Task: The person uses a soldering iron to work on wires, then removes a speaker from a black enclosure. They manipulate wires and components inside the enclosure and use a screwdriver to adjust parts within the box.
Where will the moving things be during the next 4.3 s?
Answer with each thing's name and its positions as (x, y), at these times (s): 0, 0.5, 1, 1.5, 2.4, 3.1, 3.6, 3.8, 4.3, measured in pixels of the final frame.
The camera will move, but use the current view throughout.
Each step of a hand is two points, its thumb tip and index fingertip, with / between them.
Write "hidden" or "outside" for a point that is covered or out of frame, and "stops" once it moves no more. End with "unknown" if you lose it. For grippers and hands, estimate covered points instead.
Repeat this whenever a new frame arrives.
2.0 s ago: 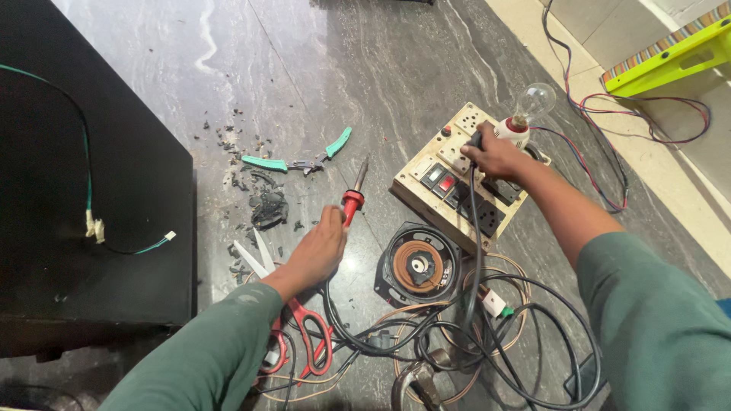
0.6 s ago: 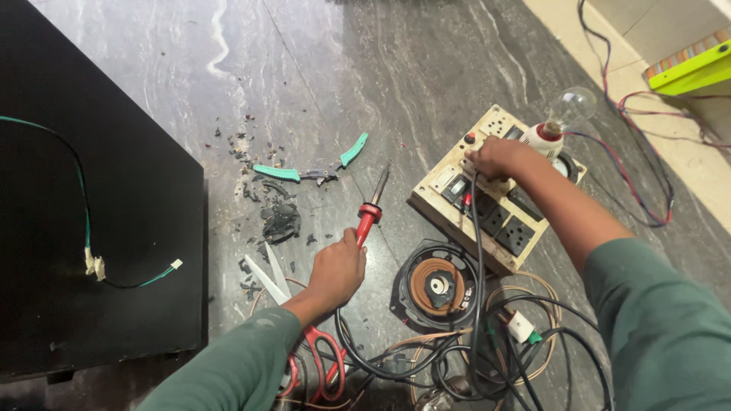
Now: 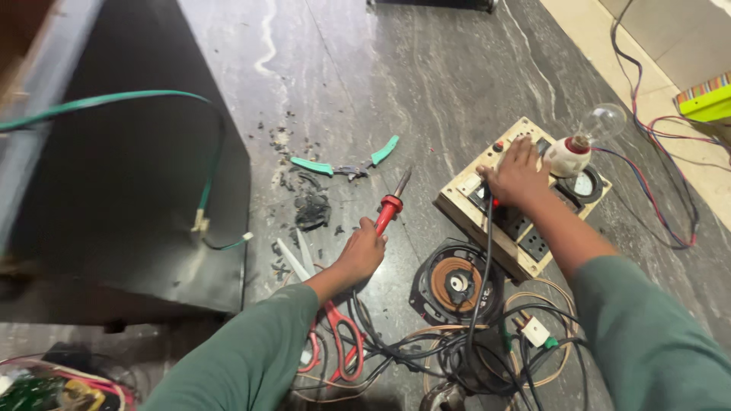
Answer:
red soldering iron: (388, 209) (360, 194) (362, 195) (369, 197) (365, 190) (363, 195) (366, 188) stops
left hand: (383, 236)/(371, 230) (366, 232)/(352, 223) (374, 238)/(358, 228) (380, 241)/(360, 229) (374, 211)/(354, 199) (371, 213)/(350, 196) (374, 210)/(357, 200) stops
right hand: (472, 167)/(517, 134) (399, 163)/(396, 169) (367, 153)/(365, 154) (376, 139)/(368, 148) (370, 118)/(361, 126) (342, 126)/(343, 143) (351, 119)/(358, 131) (357, 118)/(357, 136) (361, 113)/(363, 130)

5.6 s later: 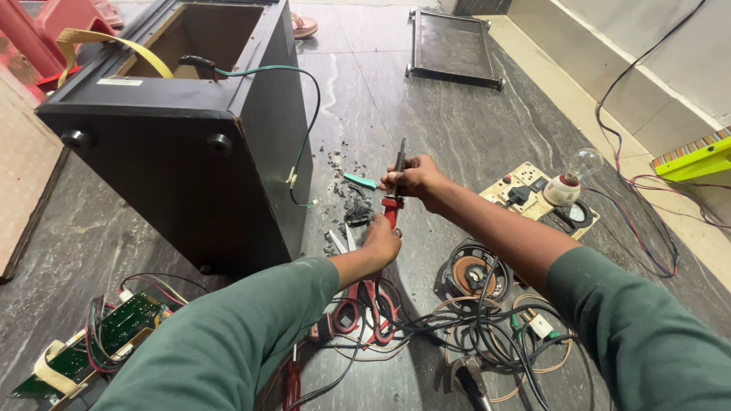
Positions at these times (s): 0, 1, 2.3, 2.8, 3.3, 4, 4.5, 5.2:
red soldering iron: (392, 208) (388, 206) (385, 205) (382, 205) (384, 205) (386, 201) (391, 200) (421, 229)
left hand: (396, 231)/(379, 221) (394, 230)/(375, 219) (393, 228)/(377, 221) (390, 226)/(376, 219) (392, 227)/(375, 220) (393, 225)/(376, 218) (399, 222)/(378, 212) (418, 247)/(408, 235)
right hand: (387, 173)/(387, 169) (379, 162)/(388, 165) (380, 155)/(418, 151) (372, 156)/(408, 149) (373, 155)/(406, 145) (375, 156)/(404, 146) (390, 139)/(396, 159) (477, 166)/(479, 189)

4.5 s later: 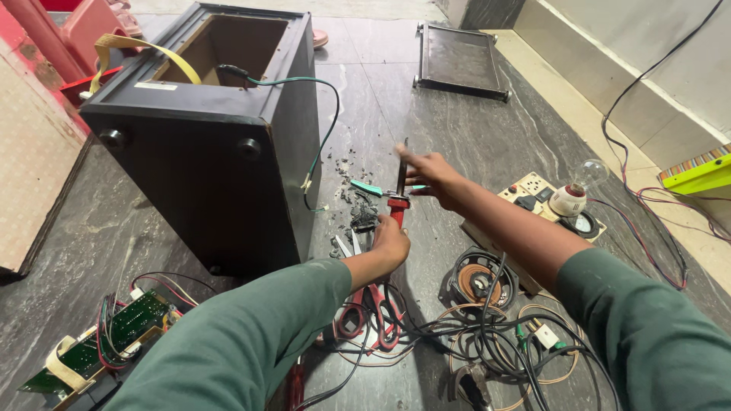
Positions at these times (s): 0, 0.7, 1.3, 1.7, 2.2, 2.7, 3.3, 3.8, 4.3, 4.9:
red soldering iron: (397, 208) (428, 235) (435, 232) (431, 219) stops
black speaker enclosure: (206, 139) (206, 139) (206, 139) (206, 139) (206, 139) (252, 170) (274, 221) (225, 270) (243, 231) (243, 231)
red-handled scissors: (365, 291) (365, 291) (365, 291) (365, 291) (365, 291) (365, 291) (365, 291) (365, 291) (368, 282) (380, 230)
left hand: (405, 229)/(384, 220) (423, 255)/(413, 243) (429, 244)/(414, 225) (382, 239)/(383, 212) (246, 86)/(246, 84) (227, 128)/(217, 105) outside (237, 368)/(247, 335) (314, 370)/(341, 341) (296, 368)/(303, 352)
right hand: (398, 147)/(403, 167) (483, 175)/(485, 198) (475, 161)/(479, 178) (387, 130)/(391, 151) (286, 20)/(303, 8) (296, 52)/(290, 70) outside outside (412, 335)/(365, 340) (438, 244)/(425, 226)

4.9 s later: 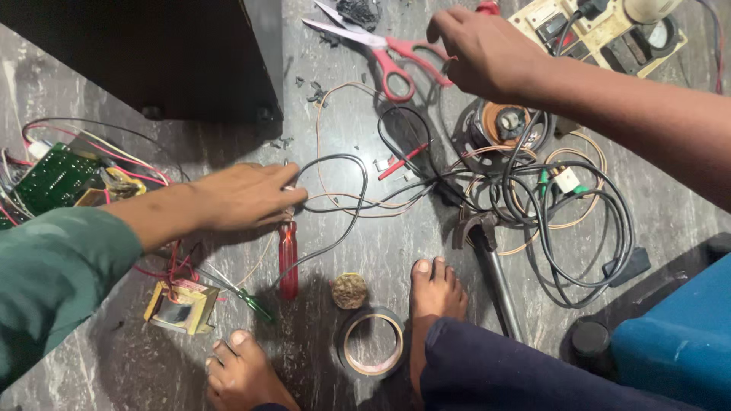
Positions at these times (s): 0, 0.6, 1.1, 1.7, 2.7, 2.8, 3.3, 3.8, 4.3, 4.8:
red-handled scissors: (382, 46) (359, 63) stops
red-handled screwdriver: (288, 249) (288, 249) (275, 255) (265, 254) stops
tangled black cable: (440, 185) (425, 175) (388, 68) (399, 183) (389, 208) (389, 208) (389, 208) (377, 212) (411, 196) (395, 201)
crumpled dark scrap: (359, 11) (359, 11) (359, 11) (359, 11) (354, 8) (356, 25) outside stops
left hand: (286, 220)/(292, 203) (276, 237)/(299, 212) (253, 235)/(264, 230) (274, 183)/(299, 162) (333, 182)/(339, 178) (330, 182)/(338, 177) (340, 179)/(345, 176) (346, 191)/(354, 189) (401, 204)/(391, 195) (367, 145)/(385, 126)
right hand: (458, 67)/(443, 40) (436, 189)/(428, 174) (401, 61)/(390, 64) (440, 183)/(398, 169) (368, 49)/(339, 3) (368, 59)/(353, 19) outside (416, 152)/(380, 126) (522, 174)/(511, 156) (514, 143)/(523, 142)

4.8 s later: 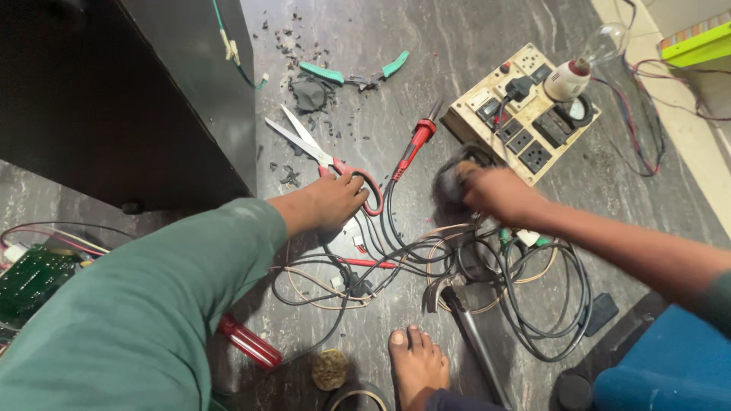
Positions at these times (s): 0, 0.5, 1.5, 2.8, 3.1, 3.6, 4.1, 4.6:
black speaker enclosure: (120, 91) (120, 91) (120, 91) (120, 91) (120, 91) (120, 91) (168, 35) (250, 64)
round speaker driver: (463, 180) (495, 195) (502, 187) (500, 210) (488, 203) stops
left hand: (342, 213)/(357, 195) (350, 233)/(388, 209) (349, 242)/(371, 224) (349, 246)/(371, 228) (346, 227)/(364, 212) (272, 103)/(298, 94) outside outside
right hand: (476, 203)/(484, 202) (517, 177)/(516, 192) (531, 192)/(531, 182) (467, 207)/(465, 197) (422, 140)/(419, 147) outside outside outside

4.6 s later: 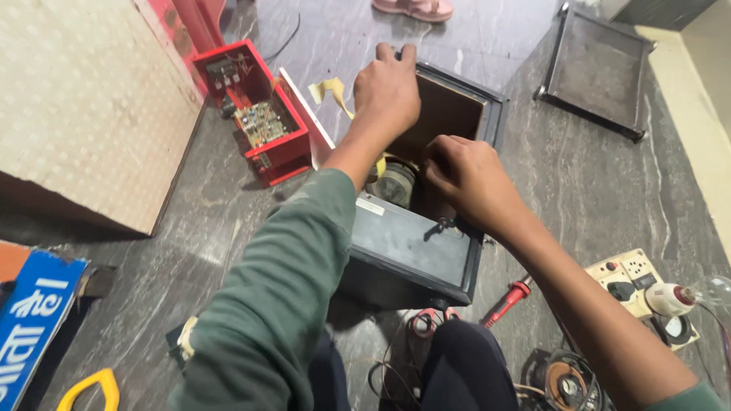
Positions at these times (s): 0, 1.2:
black speaker enclosure: (405, 194) (427, 203)
left hand: (402, 93)/(403, 56) (382, 96)/(376, 51)
right hand: (425, 166)/(431, 154) (456, 145)/(455, 140)

